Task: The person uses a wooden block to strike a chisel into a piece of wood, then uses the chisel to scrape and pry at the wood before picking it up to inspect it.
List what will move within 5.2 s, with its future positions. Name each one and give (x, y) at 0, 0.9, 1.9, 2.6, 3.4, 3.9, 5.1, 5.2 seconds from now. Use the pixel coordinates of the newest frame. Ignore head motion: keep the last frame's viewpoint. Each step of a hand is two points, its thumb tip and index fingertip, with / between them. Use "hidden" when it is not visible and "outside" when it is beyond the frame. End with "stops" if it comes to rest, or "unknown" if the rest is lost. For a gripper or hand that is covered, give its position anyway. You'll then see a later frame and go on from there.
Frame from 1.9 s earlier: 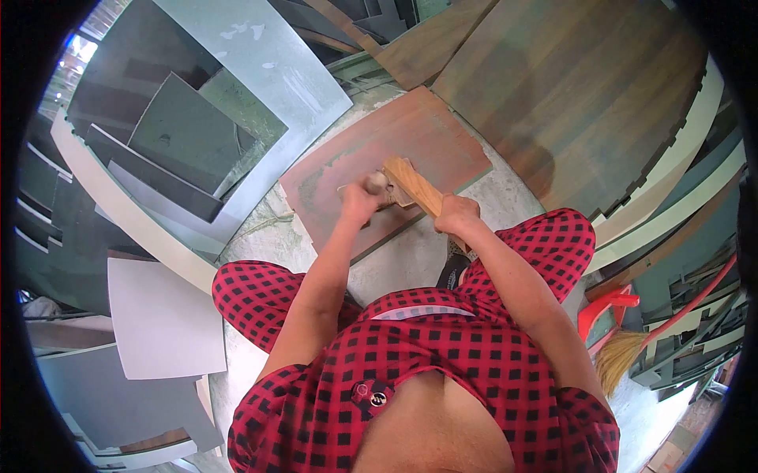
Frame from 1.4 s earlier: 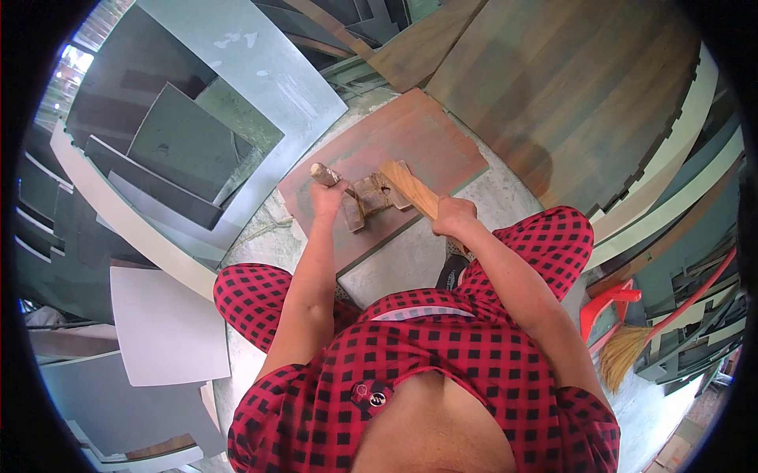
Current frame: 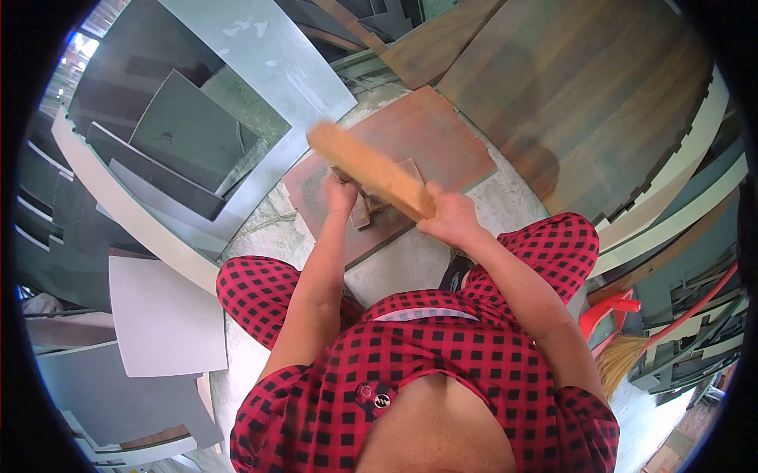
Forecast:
long wooden striking block: (381, 177) (427, 204) (383, 187) (378, 182) (425, 209) (426, 210) (378, 192) (379, 186)
wooden-handled chisel: (348, 183) (340, 186) (351, 190) (348, 189) (366, 192) (342, 189) (352, 196) (352, 193)
left hand: (359, 177)/(354, 172) (348, 183)/(344, 182) (362, 184)/(357, 180) (359, 182)/(355, 180) (378, 198)/(370, 191) (351, 187)/(346, 186) (365, 187)/(359, 183) (366, 188)/(361, 184)
right hand: (420, 221)/(431, 195) (444, 232)/(453, 207) (421, 231)/(434, 202) (420, 232)/(430, 202) (442, 236)/(450, 215) (446, 233)/(452, 212) (424, 235)/(433, 205) (421, 236)/(432, 207)

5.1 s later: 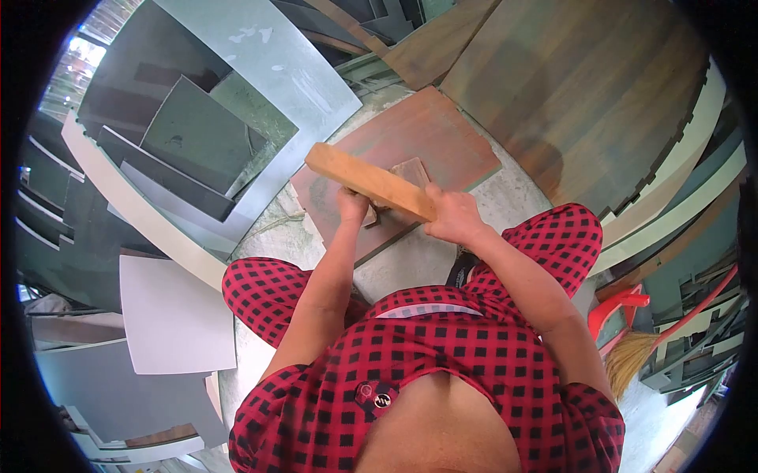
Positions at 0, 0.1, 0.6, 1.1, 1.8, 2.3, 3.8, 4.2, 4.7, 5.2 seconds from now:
long wooden striking block: (381, 187) (382, 181) (394, 184) (403, 177) (376, 172) (378, 173) (419, 180) (386, 173) (380, 161) (421, 185)
wooden-handled chisel: (358, 194) (358, 191) (353, 191) (361, 187) (355, 189) (356, 189) (354, 179) (351, 180) (355, 180) (329, 191)
left hand: (370, 185)/(365, 182) (372, 185)/(367, 183) (360, 189)/(360, 189) (369, 187)/(364, 186) (367, 182)/(365, 179) (367, 182)/(365, 180) (362, 180)/(357, 176) (362, 178)/(359, 173) (364, 178)/(361, 174) (338, 182)/(336, 183)
right hand: (427, 228)/(435, 199) (424, 229)/(433, 200) (426, 229)/(435, 203) (427, 223)/(440, 200) (421, 228)/(430, 197) (421, 223)/(432, 194) (448, 219)/(453, 189) (425, 218)/(434, 189) (425, 216)/(434, 190) (442, 212)/(447, 192)

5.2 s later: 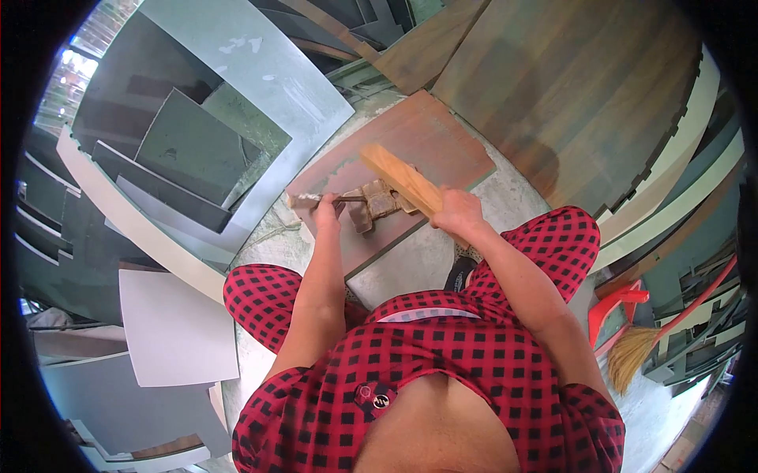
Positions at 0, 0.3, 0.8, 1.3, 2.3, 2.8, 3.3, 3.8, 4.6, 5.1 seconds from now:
long wooden striking block: (415, 192) (427, 205) (373, 165) (370, 179) (398, 173) (365, 174) (378, 186) (441, 169) (439, 178) (439, 178)
wooden-handled chisel: (323, 200) (334, 186) (341, 185) (338, 187) (331, 189) (337, 185) (343, 188) (308, 180) (278, 183) (344, 181)
left hand: (333, 191)/(331, 192) (344, 184)/(340, 181) (350, 184)/(347, 182) (352, 177)/(348, 173) (342, 183)/(337, 183) (351, 179)/(346, 176) (354, 180)/(350, 175) (318, 169)/(314, 170) (287, 198)/(278, 192) (318, 190)/(311, 179)
right hand: (436, 218)/(442, 198) (451, 228)/(454, 212) (417, 215)/(428, 184) (414, 224)/(423, 193) (421, 218)/(437, 195) (413, 220)/(423, 190) (419, 224)/(428, 196) (436, 193)/(452, 180) (263, 199)/(267, 172) (347, 186)/(345, 173)

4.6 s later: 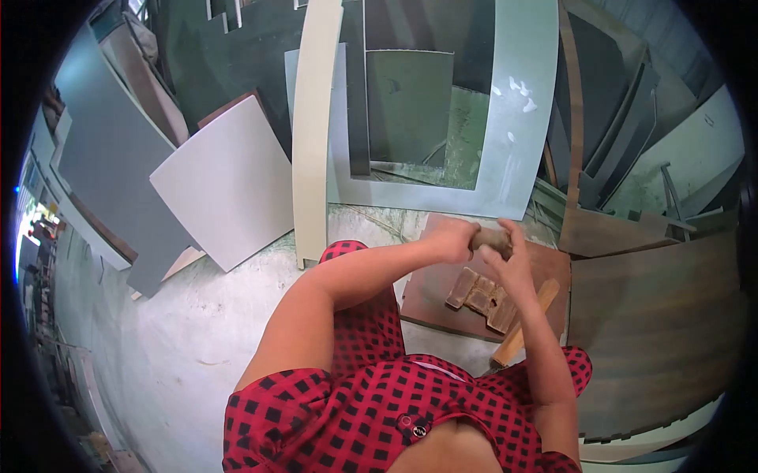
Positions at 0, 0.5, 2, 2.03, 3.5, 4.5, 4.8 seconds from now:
wooden-handled chisel: (488, 240) (520, 289) (582, 291) (582, 293) (573, 280) hidden hidden
notched wooden workpiece: (483, 298) (483, 298) (483, 298) (483, 298) (491, 273) (523, 253) (525, 253)
left hand: (472, 250)/(469, 237) (502, 275)/(505, 264) (501, 274)/(489, 262) (492, 279)/(481, 264) (499, 261)/(488, 259) (521, 243)/(522, 217) (523, 242)/(523, 218)
right hand: (485, 247)/(497, 230) (519, 294)/(522, 283) (591, 305)/(588, 299) (592, 306)/(589, 301) (548, 300)/(560, 287) (562, 273)/(562, 272) (561, 272)/(563, 271)

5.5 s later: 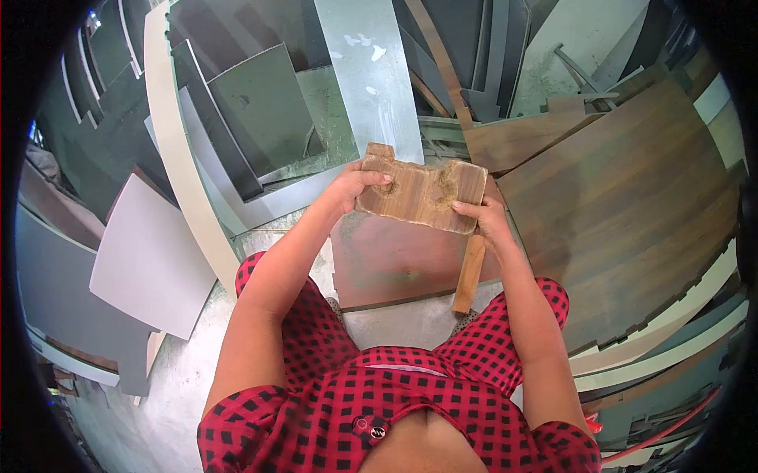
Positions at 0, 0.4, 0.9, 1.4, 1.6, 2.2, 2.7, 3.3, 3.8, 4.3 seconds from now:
wooden-handled chisel: hidden hidden (499, 172) (464, 185) (448, 181) (428, 185) (489, 161) (515, 185) (533, 171) (525, 168)
notched wooden workpiece: (420, 193) (426, 189) (391, 163) (399, 156) (398, 155) (408, 156) (413, 153) (448, 181) (453, 191) (434, 196)
left hand: (388, 178)/(388, 165) (392, 177)/(392, 166) (364, 153)/(360, 142) (365, 148)/(360, 139) (363, 147)/(358, 139) (365, 137)/(368, 140) (360, 131)/(375, 133) (390, 150)/(398, 174) (395, 175)/(417, 192) (410, 189)/(413, 206)
right hand: (455, 204)/(459, 199) (463, 198)/(468, 192) (506, 176)/(501, 174) (457, 208)/(465, 193) (448, 213)/(461, 194) (435, 219)/(448, 199) (472, 185)/(482, 175) (519, 172)/(516, 174) (530, 172)/(527, 170) (509, 175)/(518, 167)

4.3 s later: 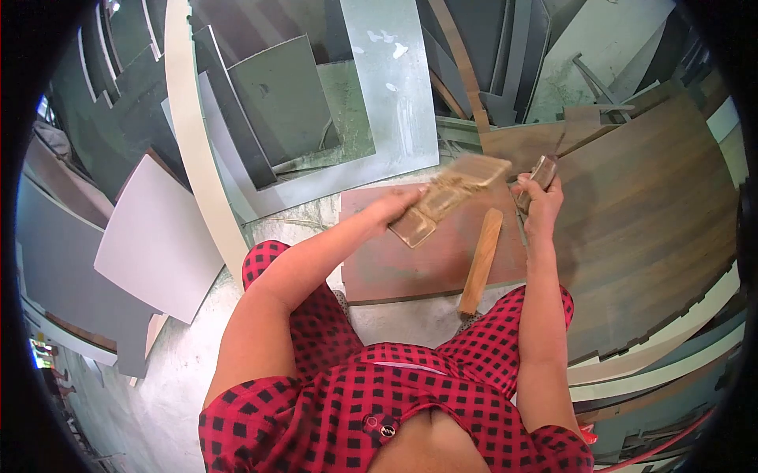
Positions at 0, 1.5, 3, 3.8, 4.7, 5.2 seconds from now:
wooden-handled chisel: (541, 173) (461, 175) (453, 192) (446, 201) (449, 201) (453, 190)
notched wooden workpiece: (450, 195) (411, 178) stops
left hand: (427, 185)/(428, 203) (395, 165)/(377, 174) (389, 166)/(372, 174) (390, 160)/(373, 168) stops
right hand: (525, 178)/(534, 171) (454, 209)/(471, 191) (459, 222)/(469, 198) (455, 231)/(465, 214) (446, 222)/(463, 214) (449, 209)/(466, 203)

